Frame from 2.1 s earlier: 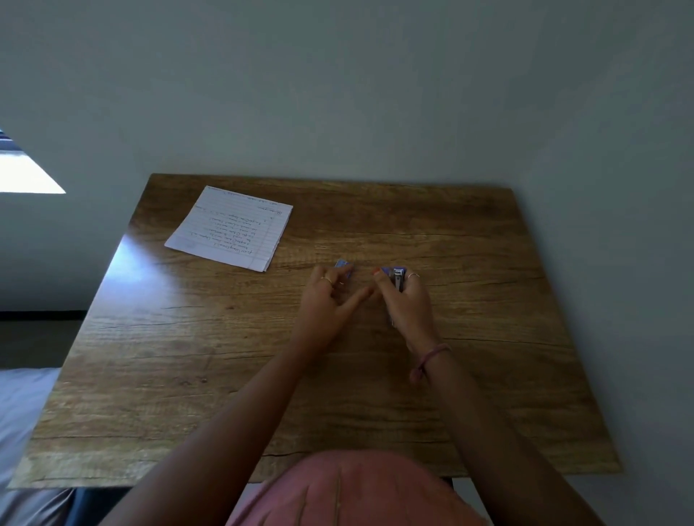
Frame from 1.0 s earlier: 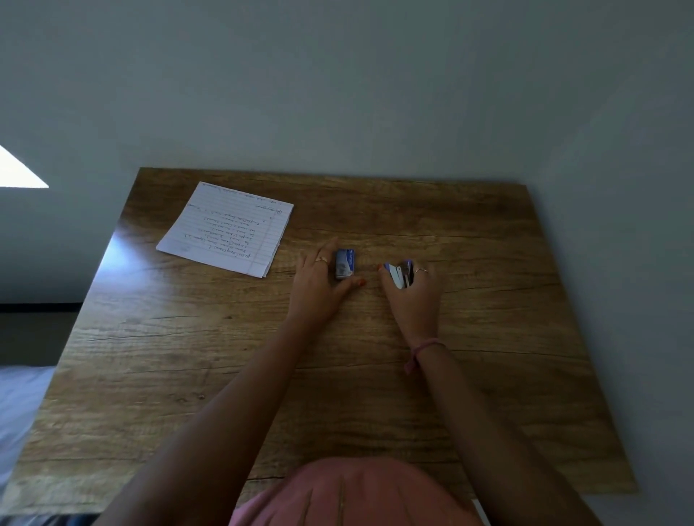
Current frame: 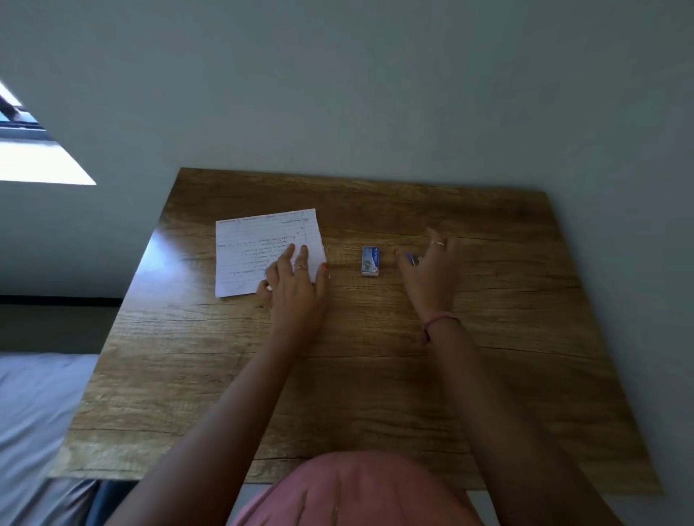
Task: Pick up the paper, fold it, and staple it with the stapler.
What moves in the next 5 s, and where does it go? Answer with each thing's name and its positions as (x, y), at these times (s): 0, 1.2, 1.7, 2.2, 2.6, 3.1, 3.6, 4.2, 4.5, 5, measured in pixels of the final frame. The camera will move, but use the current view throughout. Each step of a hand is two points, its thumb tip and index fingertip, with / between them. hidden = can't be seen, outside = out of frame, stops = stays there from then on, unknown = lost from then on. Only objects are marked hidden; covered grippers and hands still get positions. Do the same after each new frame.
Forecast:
handwritten lined paper sheets: (269, 251) (329, 213) (364, 213) (399, 190) (405, 187) (381, 189) (349, 182) (399, 171) (412, 171) (419, 162)
small metal stapler with blue tip: (414, 262) (414, 262) (414, 262) (414, 262) (414, 262) (414, 262) (414, 262) (421, 273) (432, 264) (443, 259)
left hand: (322, 264)/(300, 244) (265, 235)/(262, 243) (338, 250)/(333, 234) (398, 257)/(387, 255) (393, 264)/(387, 254) (371, 258)/(333, 185) (345, 228)/(338, 196) (379, 218)/(378, 188) (393, 221)/(391, 181) (409, 224)/(403, 172)
right hand: (399, 246)/(425, 230) (361, 239)/(363, 229) (408, 255)/(402, 247) (395, 255)/(392, 249) (430, 235)/(432, 232) (452, 210)/(454, 204) (409, 271)/(434, 253) (425, 272)/(405, 270) (442, 229)/(401, 245) (445, 224)/(415, 237)

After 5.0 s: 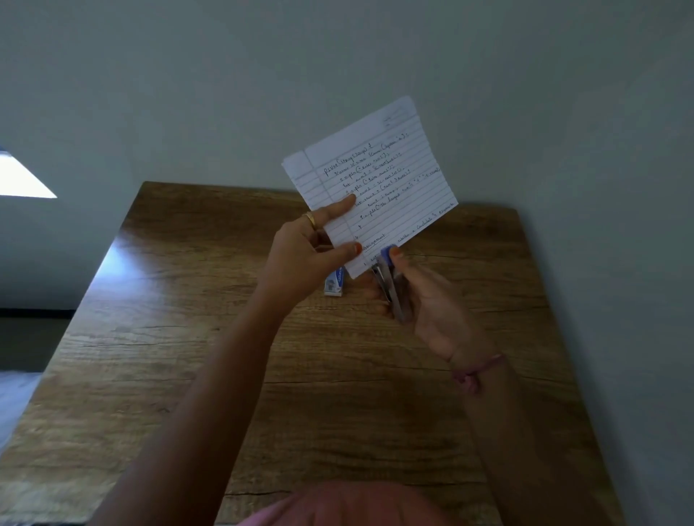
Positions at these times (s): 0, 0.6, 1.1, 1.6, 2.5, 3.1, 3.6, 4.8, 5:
handwritten lined paper sheets: (371, 184) (379, 190) (351, 233) (355, 236) (361, 207) (359, 239) (354, 227) (349, 294) (347, 312)
small metal stapler with blue tip: (393, 285) (383, 289) (376, 292) (372, 293) (377, 281) (373, 293) (375, 294) hidden hidden
left hand: (359, 248)/(353, 195) (363, 250)/(358, 199) (389, 259)/(379, 250) (381, 261)/(384, 256) (340, 222)/(353, 211) (381, 257)/(375, 242) (340, 235)/(351, 231) (240, 249)/(312, 272) (296, 305)/(303, 291)
right hand: (393, 249)/(364, 262) (377, 257)/(359, 266) (366, 255)/(346, 261) (362, 258)/(347, 263) (373, 251)/(350, 257) (365, 262)/(352, 261) (363, 266)/(351, 269) (398, 319)/(388, 300) (399, 329)/(392, 309)

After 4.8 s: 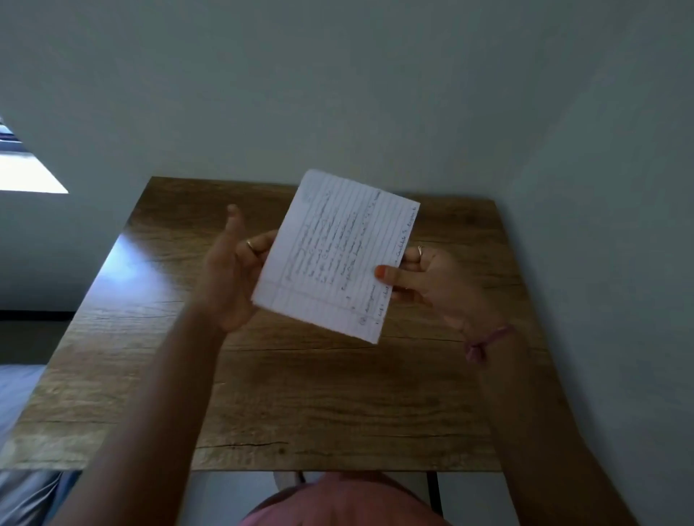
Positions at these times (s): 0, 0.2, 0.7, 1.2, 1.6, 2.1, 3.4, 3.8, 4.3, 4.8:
handwritten lined paper sheets: (338, 255) (337, 273) (345, 288) (342, 286) (346, 231) (345, 219) (344, 230) (351, 212) (361, 186) (360, 191)
left hand: (245, 212)/(306, 237) (292, 265)/(299, 257) (292, 269)/(305, 265) (287, 255)/(303, 251) (332, 277)/(346, 261) (364, 264)/(369, 262) (329, 288)/(334, 280) (315, 262)/(318, 258) (339, 254)/(340, 247) (334, 248)/(336, 248)
right hand: (381, 275)/(373, 264) (383, 286)/(377, 272) (394, 281)/(385, 271) (398, 263)/(387, 268) (403, 229)/(388, 228) (406, 224)/(387, 221) (376, 274)/(367, 256) (365, 267)/(358, 254) (340, 242)/(332, 234) (377, 214)/(378, 205)

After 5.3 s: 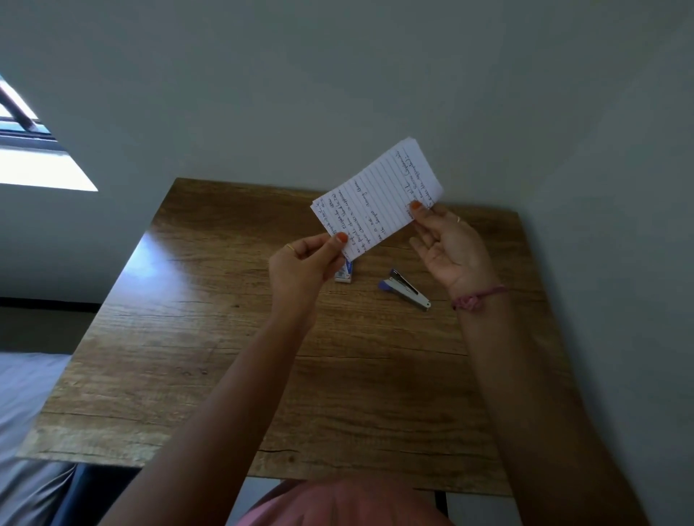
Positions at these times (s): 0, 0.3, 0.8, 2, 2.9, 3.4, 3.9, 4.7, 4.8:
handwritten lined paper sheets: (378, 198) (374, 203) (348, 196) (369, 221) (377, 224) (383, 230) (385, 228) stops
small metal stapler with blue tip: (406, 290) (406, 290) (406, 290) (406, 290) (396, 280) (395, 284) (392, 285) (387, 285) (386, 286)
left hand: (341, 239)/(338, 239) (335, 241)/(332, 238) (314, 233)/(311, 229) (351, 262)/(348, 220) (358, 270)/(358, 223) (362, 275)/(363, 226) (364, 274)/(363, 224) (390, 268)/(362, 218) (388, 270)/(364, 223)
right hand: (409, 210)/(414, 201) (402, 216)/(408, 204) (388, 217)/(379, 228) (428, 208)/(419, 209) (398, 262)/(380, 264) (391, 259)/(374, 262) (386, 261)/(372, 263) (375, 262)/(369, 259) (373, 264)/(367, 261)

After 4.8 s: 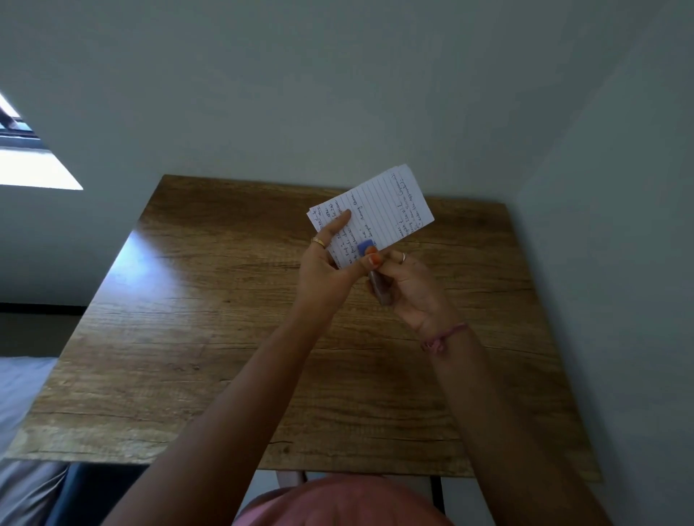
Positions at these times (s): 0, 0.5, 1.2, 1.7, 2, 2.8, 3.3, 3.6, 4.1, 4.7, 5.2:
handwritten lined paper sheets: (372, 214) (371, 213) (360, 215) (357, 205) (353, 206) (348, 207) (354, 210) (362, 216) (341, 219) (280, 232) (282, 242)
small metal stapler with blue tip: (376, 275) (375, 274) (386, 266) (381, 259) (377, 264) (370, 263) (378, 262) (385, 264) (383, 278) (388, 256) (377, 255)
left hand: (379, 260)/(354, 214) (361, 250)/(357, 223) (338, 243)/(345, 215) (376, 254)/(365, 237) (383, 249)/(376, 238) (375, 241)/(360, 222) (365, 245)/(361, 229) (325, 238)/(329, 235) (309, 245)/(305, 239) (268, 264)/(263, 262) (269, 268)/(261, 272)
right hand: (364, 255)/(358, 252) (366, 250)/(356, 249) (381, 240)/(369, 237) (374, 233)/(362, 235) (370, 235)/(358, 233) (359, 241)/(352, 239) (368, 238)/(361, 237) (376, 241)/(369, 240) (369, 257)/(366, 252) (375, 252)/(382, 254) (358, 247)/(381, 250)

